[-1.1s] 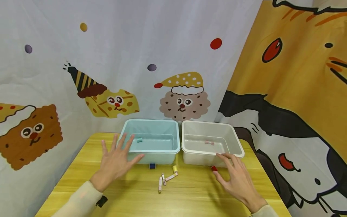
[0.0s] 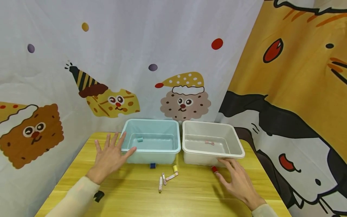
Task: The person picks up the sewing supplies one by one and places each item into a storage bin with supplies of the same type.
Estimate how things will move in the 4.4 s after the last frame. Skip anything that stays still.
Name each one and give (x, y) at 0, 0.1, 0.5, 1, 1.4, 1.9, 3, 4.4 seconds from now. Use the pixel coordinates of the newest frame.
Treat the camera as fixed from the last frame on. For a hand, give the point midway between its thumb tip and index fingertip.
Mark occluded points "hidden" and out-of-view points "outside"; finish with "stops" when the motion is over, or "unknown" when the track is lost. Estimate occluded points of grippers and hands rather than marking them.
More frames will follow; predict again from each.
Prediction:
red thread spool: (215, 169) (215, 169) (215, 169) (215, 169) (215, 170) (215, 172) (214, 172) (196, 161)
right hand: (219, 168) (219, 168) (217, 170) (217, 172) (216, 173) (215, 175) (214, 172) (197, 163)

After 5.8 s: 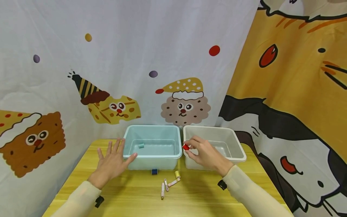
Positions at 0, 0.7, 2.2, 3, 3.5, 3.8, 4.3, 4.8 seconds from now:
red thread spool: (186, 148) (179, 137) (166, 127) (160, 124) (159, 122) (161, 146) stops
right hand: (185, 149) (178, 139) (165, 128) (160, 125) (159, 124) (159, 123) (162, 125) (164, 132)

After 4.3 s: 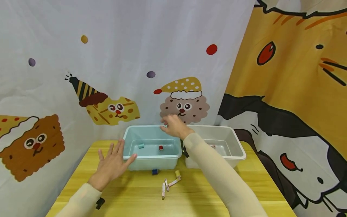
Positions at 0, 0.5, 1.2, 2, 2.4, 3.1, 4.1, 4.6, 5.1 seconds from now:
pink and white clip: (174, 182) (174, 182) (174, 182) (174, 182) (174, 182) (174, 182) (173, 184) (176, 187) (180, 186)
right hand: (161, 125) (163, 132) (167, 140) (174, 150) (176, 159) (178, 176) (173, 188) (174, 190) (178, 190)

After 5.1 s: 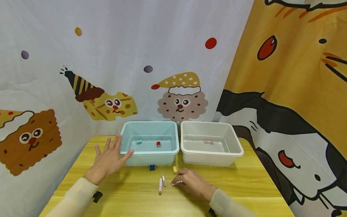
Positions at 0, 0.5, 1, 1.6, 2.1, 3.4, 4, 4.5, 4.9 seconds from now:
pink and white clip: (177, 183) (183, 178) (188, 171) (191, 154) (197, 141) (195, 126) (195, 122) (192, 142) (192, 142)
right hand: (174, 186) (181, 181) (186, 174) (191, 155) (197, 144) (193, 128) (193, 124) (195, 124) (196, 124)

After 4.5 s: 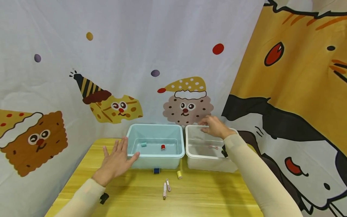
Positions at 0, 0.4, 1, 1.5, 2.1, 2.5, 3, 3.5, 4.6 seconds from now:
right hand: (200, 128) (202, 128) (201, 131) (197, 137) (194, 146) (192, 153) (191, 159) (187, 167) (180, 178)

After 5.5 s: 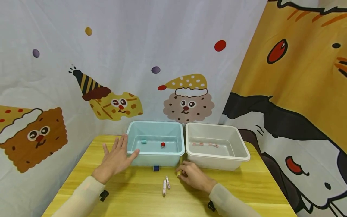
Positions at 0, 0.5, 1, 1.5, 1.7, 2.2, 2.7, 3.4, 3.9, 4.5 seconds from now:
yellow thread spool: (179, 174) (180, 174) (181, 173) (180, 172) (181, 172) (180, 169) (179, 164) (177, 150) (176, 140) (170, 131)
right hand: (178, 175) (179, 176) (180, 174) (179, 174) (180, 174) (179, 171) (177, 166) (175, 152) (175, 143) (170, 134)

